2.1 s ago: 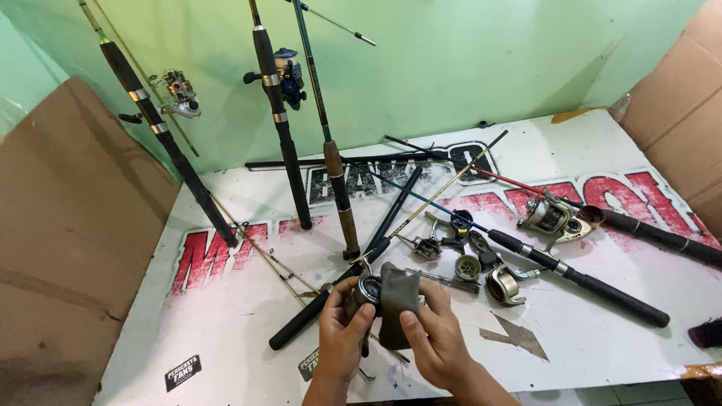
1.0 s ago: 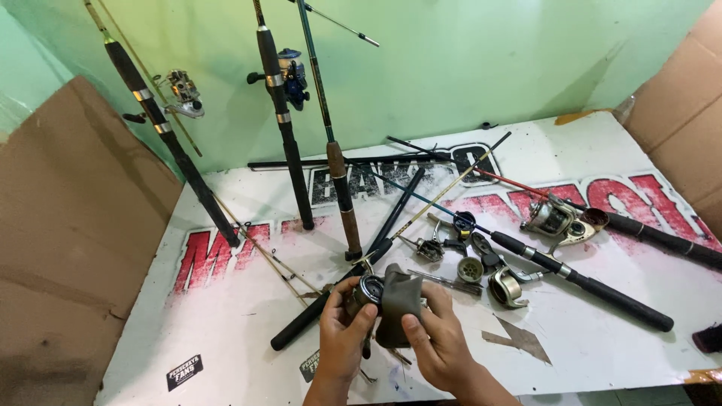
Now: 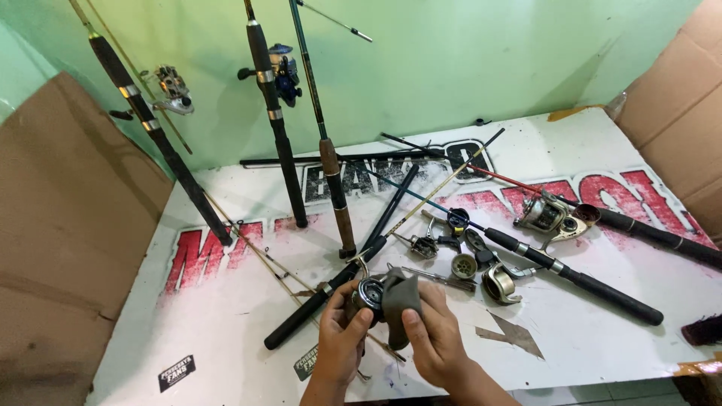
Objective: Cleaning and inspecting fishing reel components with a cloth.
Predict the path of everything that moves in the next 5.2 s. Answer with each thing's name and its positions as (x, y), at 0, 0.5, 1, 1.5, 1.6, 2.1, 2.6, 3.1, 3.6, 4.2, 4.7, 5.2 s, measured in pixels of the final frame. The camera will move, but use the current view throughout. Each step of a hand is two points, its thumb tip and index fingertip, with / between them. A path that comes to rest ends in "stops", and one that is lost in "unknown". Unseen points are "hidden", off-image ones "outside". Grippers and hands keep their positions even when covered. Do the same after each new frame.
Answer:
dark fishing reel: (370, 297) (368, 302) (365, 293) (365, 296) (359, 292) (365, 294) (365, 299) (368, 300) (367, 298) (376, 302) (382, 306) (384, 307)
gray cloth: (400, 302) (400, 299) (397, 292) (397, 288) (395, 289) (397, 291) (395, 289) (395, 288) (394, 288) (407, 303) (409, 285) (408, 288)
left hand: (368, 312)/(364, 284) (363, 313)/(362, 286) (368, 310)/(360, 284) (367, 306)/(365, 277) (359, 302)/(357, 273) (367, 303)/(362, 275) (368, 307)/(364, 279) (368, 310)/(363, 279) (368, 311)/(364, 279) (369, 317)/(367, 280) (380, 324)/(376, 282) (386, 326)/(378, 284)
right hand: (406, 313)/(386, 308) (404, 312)/(385, 309) (397, 320)/(384, 304) (399, 317)/(383, 303) (394, 325)/(385, 322) (396, 326)/(381, 322) (396, 320)/(385, 317) (402, 314)/(388, 323) (400, 322)/(382, 314) (418, 302)/(391, 298) (422, 303)/(398, 287) (419, 302)/(395, 287)

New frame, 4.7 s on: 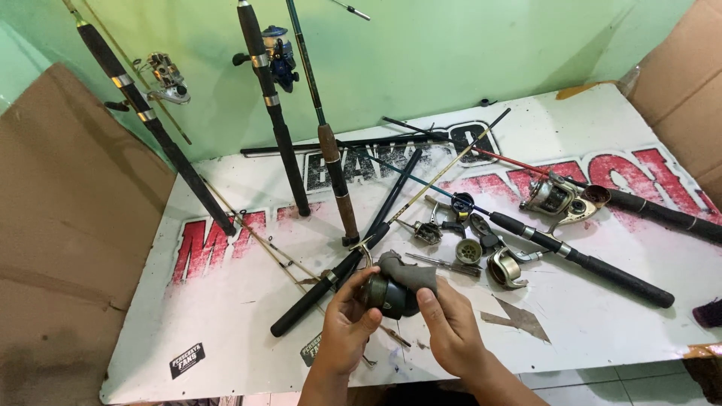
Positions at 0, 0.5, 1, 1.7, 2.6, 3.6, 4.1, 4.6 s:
dark fishing reel: (384, 294) (385, 296) (386, 298) (392, 296) (367, 283) (365, 290) (370, 296) (383, 301)
left hand: (381, 312)/(377, 271) (387, 314)/(379, 273) (386, 321)/(380, 275) (393, 321)/(384, 274) (372, 303)/(363, 268) (381, 310)/(369, 273) (386, 316)/(376, 278) (391, 325)/(384, 286)
right hand: (423, 291)/(399, 275) (421, 290)/(396, 275) (421, 288)/(400, 291) (434, 283)/(407, 275) (400, 316)/(389, 316) (392, 307)/(382, 299) (397, 300)/(383, 290) (410, 279)/(386, 277)

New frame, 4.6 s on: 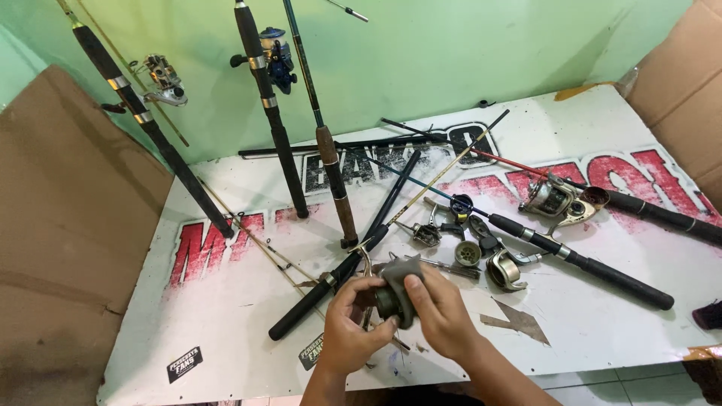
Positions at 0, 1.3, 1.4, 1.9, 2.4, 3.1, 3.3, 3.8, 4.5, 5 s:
dark fishing reel: (382, 301) (365, 282) (362, 277) (363, 277) (374, 280) (376, 303) (383, 299) (377, 293) (372, 295) (379, 292)
left hand: (391, 325)/(384, 286) (379, 302)/(359, 272) (369, 298)/(352, 270) (368, 295)/(354, 276) (373, 305)/(361, 281) (383, 317)/(378, 290) (380, 321)/(376, 288) (378, 316)/(368, 281) (365, 317)/(367, 287) (384, 316)/(369, 281)
right hand: (409, 279)/(385, 276) (396, 311)/(386, 309) (393, 317)/(386, 320) (395, 316)/(382, 305) (418, 283)/(396, 290) (405, 305)/(384, 284) (417, 286)/(392, 271) (417, 296)/(397, 306) (406, 313)/(389, 311) (418, 283)/(395, 294)

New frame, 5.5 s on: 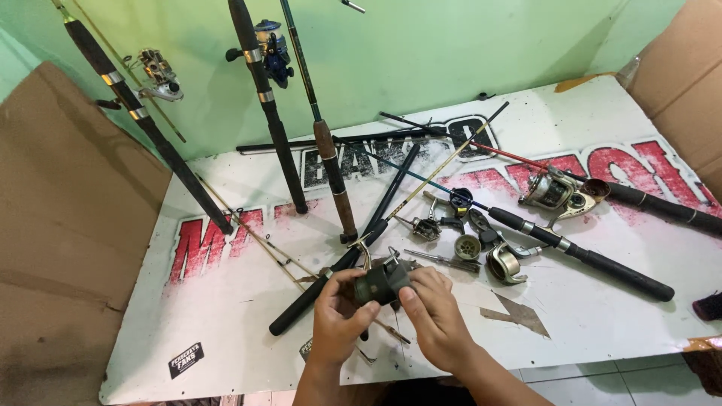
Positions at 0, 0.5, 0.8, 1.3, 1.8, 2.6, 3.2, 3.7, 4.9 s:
dark fishing reel: (375, 285) (374, 287) (379, 287) (370, 285) (381, 297) (381, 299) (376, 294) (358, 278) (362, 282)
left hand: (371, 308)/(364, 275) (367, 312)/(365, 278) (382, 314)/(371, 277) (369, 308)/(360, 273) (372, 317)/(374, 284) (375, 315)/(378, 286) (378, 313)/(374, 282) (357, 295)/(353, 268) (368, 300)/(360, 272)
right hand: (404, 291)/(389, 299) (403, 296)/(387, 304) (411, 283)/(401, 302) (413, 292)/(391, 277) (420, 283)/(393, 284) (409, 294)/(385, 272) (400, 303)/(382, 291) (395, 316)/(379, 312) (397, 308)/(381, 310)

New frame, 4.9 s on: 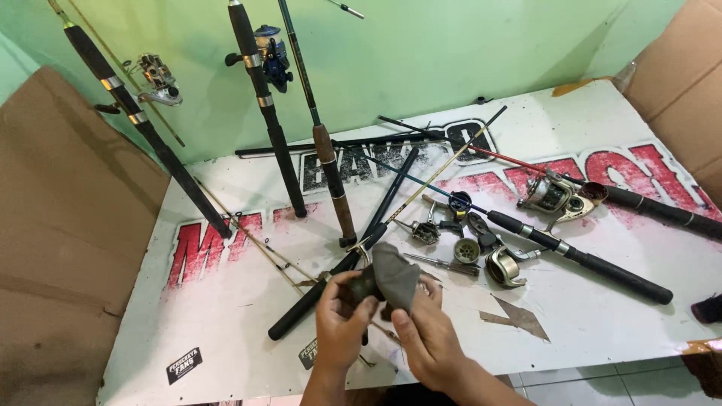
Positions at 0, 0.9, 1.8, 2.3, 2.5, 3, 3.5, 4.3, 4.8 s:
gray cloth: (395, 276) (385, 278) (384, 277) (378, 278) (380, 278) (386, 274) (385, 280) stops
left hand: (370, 304)/(362, 276) (379, 307)/(366, 276) (385, 313)/(370, 281) (383, 317)/(370, 287) (378, 313)/(363, 279) (387, 317)/(374, 285) (372, 308)/(362, 274) (380, 307)/(365, 281) (383, 309)/(360, 283)
right hand: (399, 312)/(383, 314) (384, 312)/(374, 304) (381, 311)/(373, 299) (377, 306)/(370, 298) (380, 314)/(369, 294) (386, 303)/(378, 295) (384, 318)/(373, 306) (389, 322)/(377, 310) (395, 321)/(380, 302)

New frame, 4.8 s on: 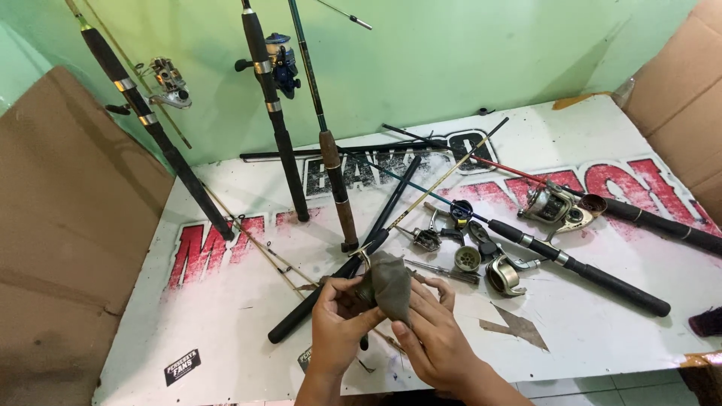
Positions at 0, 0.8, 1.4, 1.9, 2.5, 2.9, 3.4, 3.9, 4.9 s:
dark fishing reel: (361, 293) (363, 280) (388, 307) (380, 302) (370, 285) (376, 300) stops
left hand: (383, 311)/(361, 285) (351, 292)/(355, 287) (378, 323)/(383, 297) (372, 312)/(373, 285) (376, 298)/(364, 267) (389, 320)/(375, 279) (390, 319)/(363, 285) (385, 316)/(358, 286) (387, 319)/(363, 293)
right hand: (396, 321)/(381, 303) (392, 325)/(383, 330) (425, 287)/(397, 288) (408, 297)/(398, 315) (406, 302)/(387, 287) (399, 307)/(387, 295) (398, 315)/(387, 298) (391, 326)/(380, 318) (390, 327)/(378, 313)

